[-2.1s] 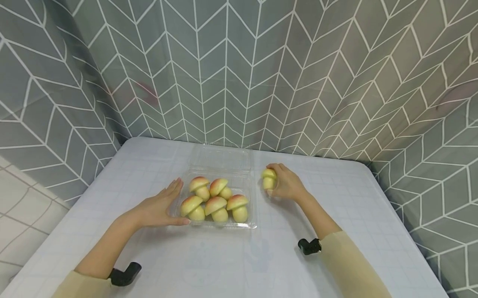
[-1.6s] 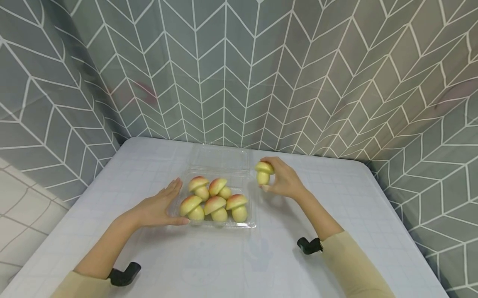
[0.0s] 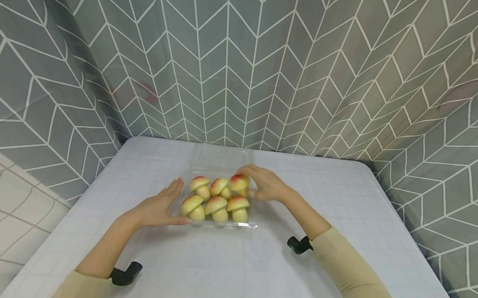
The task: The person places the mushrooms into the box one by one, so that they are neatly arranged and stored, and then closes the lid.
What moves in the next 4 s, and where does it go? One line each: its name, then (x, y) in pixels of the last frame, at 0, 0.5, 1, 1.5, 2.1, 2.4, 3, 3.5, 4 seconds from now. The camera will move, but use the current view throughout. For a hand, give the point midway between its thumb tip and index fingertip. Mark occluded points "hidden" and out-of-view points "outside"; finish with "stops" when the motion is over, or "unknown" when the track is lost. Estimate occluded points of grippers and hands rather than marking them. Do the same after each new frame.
right hand: (240, 185) (241, 187) (250, 182) (267, 181) (288, 176) (292, 175) (287, 172) (273, 168) (261, 162)

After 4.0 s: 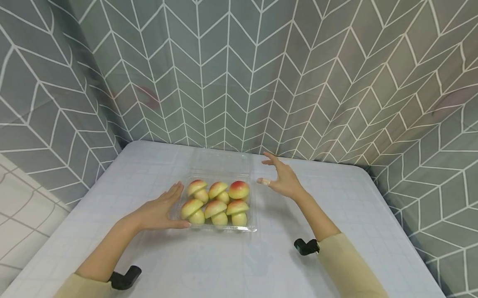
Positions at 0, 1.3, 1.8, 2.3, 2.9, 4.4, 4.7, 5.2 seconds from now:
clear plastic box's hinged lid: (223, 163) (220, 157) (217, 183) (216, 194) (216, 197) stops
left hand: (182, 206) (182, 205) (182, 204) (180, 206) (170, 213) (171, 226) stops
right hand: (260, 166) (264, 164) (258, 192) (256, 204) (254, 209) (264, 203) (268, 200) (269, 201)

